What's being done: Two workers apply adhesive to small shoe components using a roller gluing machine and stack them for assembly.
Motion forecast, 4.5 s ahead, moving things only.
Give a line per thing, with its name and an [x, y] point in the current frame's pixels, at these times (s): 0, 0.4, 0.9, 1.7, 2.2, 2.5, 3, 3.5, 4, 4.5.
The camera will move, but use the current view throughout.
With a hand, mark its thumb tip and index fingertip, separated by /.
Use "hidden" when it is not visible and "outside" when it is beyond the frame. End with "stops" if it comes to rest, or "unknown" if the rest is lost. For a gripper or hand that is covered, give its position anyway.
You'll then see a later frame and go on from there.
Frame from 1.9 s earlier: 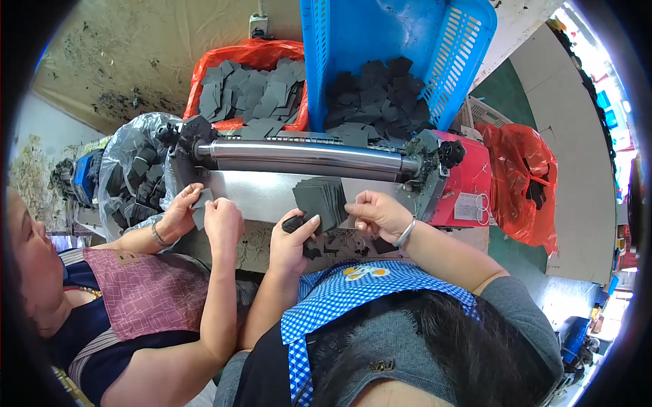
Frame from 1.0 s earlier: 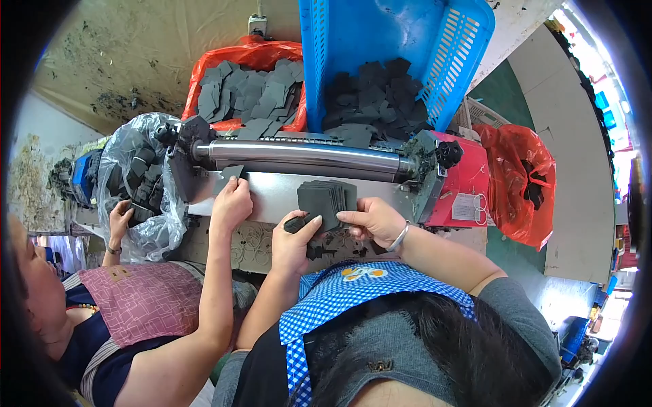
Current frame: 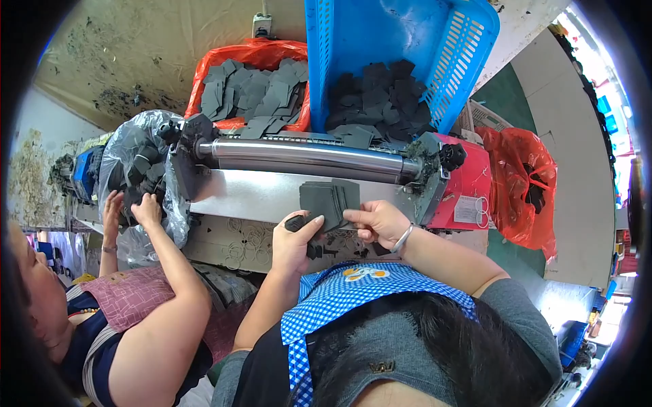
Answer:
thin stack of dark grey shoe pieces: [324, 203] [319, 202] [312, 200] [324, 206] [324, 205] [315, 205] [311, 230] [324, 215] [332, 213] [328, 209]
left hand: [321, 219]/[314, 214] [318, 216]/[311, 212] [311, 213]/[305, 209] [316, 218]/[311, 214] [318, 216]/[313, 217] [314, 215]/[310, 216] [325, 217]/[320, 221] [330, 210]/[322, 194] [331, 222]/[331, 211] [328, 217]/[326, 209]
right hand: [349, 212]/[351, 217] [353, 209]/[353, 214] [364, 192]/[362, 201] [352, 210]/[351, 213] [347, 216]/[348, 220] [360, 194]/[361, 203] [347, 214]/[350, 224] [340, 223]/[338, 212] [348, 213]/[345, 211] [354, 206]/[356, 213]

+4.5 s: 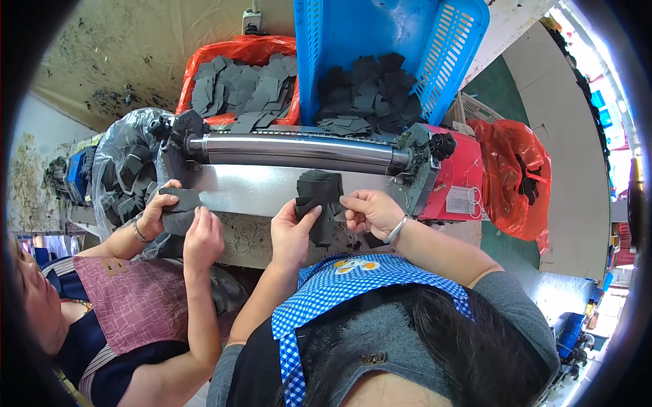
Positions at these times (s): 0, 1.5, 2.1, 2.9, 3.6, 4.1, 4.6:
thin stack of dark grey shoe pieces: [319, 200] [315, 202] [318, 201] [312, 198] [321, 205] [319, 209] [298, 210]
left hand: [319, 208]/[317, 200] [314, 210]/[312, 202] [316, 211]/[312, 201] [311, 206]/[309, 199] [315, 206]/[315, 202] [311, 206]/[313, 203] [304, 202]/[301, 198]
right hand: [345, 197]/[347, 205] [353, 187]/[352, 195] [349, 191]/[348, 198] [358, 183]/[358, 192] [345, 200]/[345, 209] [348, 196]/[348, 207] [359, 184]/[354, 194]

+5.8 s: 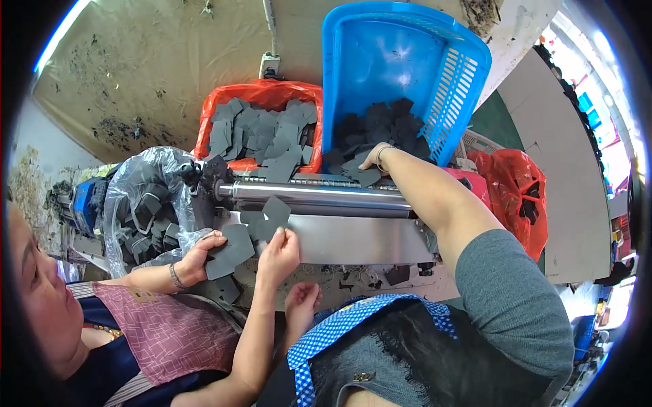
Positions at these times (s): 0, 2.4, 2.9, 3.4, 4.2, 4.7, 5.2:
thick stack of black shoe pieces: hidden hidden [518, 244] [455, 271] [385, 269] [397, 260] [380, 273]
small banded stack of black shoe pieces: hidden hidden hidden hidden hidden [352, 294] [324, 301]
left hand: [318, 286]/[315, 286] [375, 217]/[372, 222] [497, 248]/[501, 252] [454, 283]/[442, 243] [370, 289]/[340, 259] [339, 305]/[347, 282] [305, 298]/[312, 286]
right hand: [357, 166]/[373, 168] [524, 210]/[534, 211] [514, 263]/[525, 247] [456, 300]/[474, 255] [397, 287]/[408, 248] [418, 249]/[390, 250] [397, 265]/[381, 264]

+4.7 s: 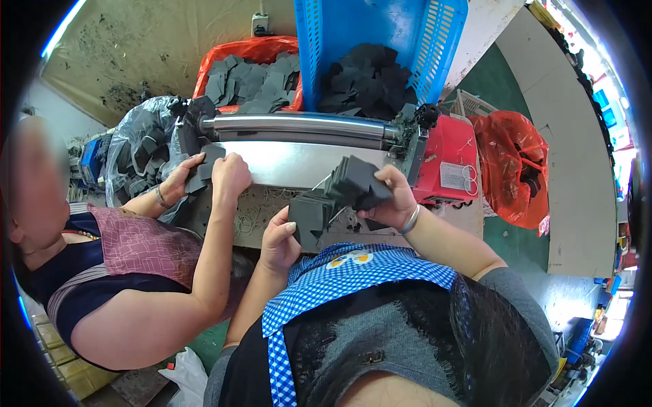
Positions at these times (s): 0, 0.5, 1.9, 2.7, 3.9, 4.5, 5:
thick stack of black shoe pieces: [359, 183] [347, 203] [294, 180] [297, 172] [304, 174] stops
small banded stack of black shoe pieces: [311, 215] [296, 234] [313, 211] stops
left hand: [295, 224]/[308, 203] [275, 229]/[285, 219] [310, 191]/[296, 176] [312, 184]/[303, 173] [316, 187]/[309, 176] stops
right hand: [381, 173]/[353, 173] [364, 194]/[349, 195] [339, 184]/[341, 191] [349, 164]/[349, 171] [348, 154]/[351, 166] [332, 178]/[337, 184] [332, 178]/[338, 185]

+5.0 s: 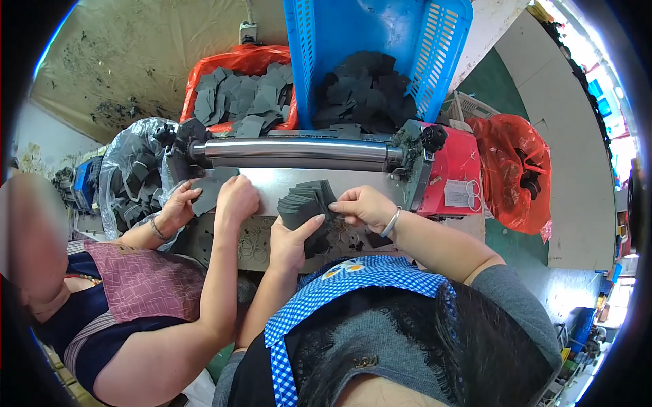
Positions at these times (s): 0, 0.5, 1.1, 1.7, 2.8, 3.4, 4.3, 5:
left hand: [322, 218]/[312, 205] [318, 217]/[308, 203] [317, 218]/[308, 203] [313, 215]/[306, 201] [301, 217]/[298, 203] [308, 219]/[305, 206] stops
right hand: [333, 204]/[339, 210] [337, 198]/[341, 205] [344, 188]/[348, 197] [338, 192]/[337, 197] [348, 181]/[344, 192] [330, 208]/[335, 213] [332, 209]/[337, 213] [342, 195]/[348, 203]

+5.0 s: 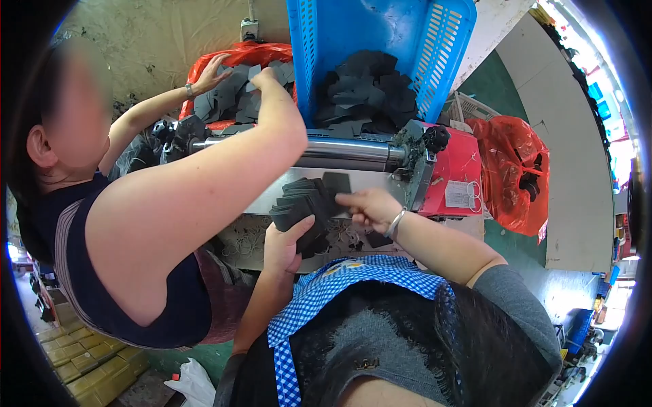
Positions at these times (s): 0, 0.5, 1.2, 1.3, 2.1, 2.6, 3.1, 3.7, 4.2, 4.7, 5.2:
right hand: [343, 194]/[349, 202] [345, 192]/[348, 198] [339, 198]/[341, 203] [337, 206]/[341, 211] [343, 201]/[342, 209] [352, 187]/[351, 194] [335, 209]/[335, 211] [342, 210]/[340, 210] [345, 207]/[350, 205] [358, 183]/[357, 184] [344, 196]/[344, 198]

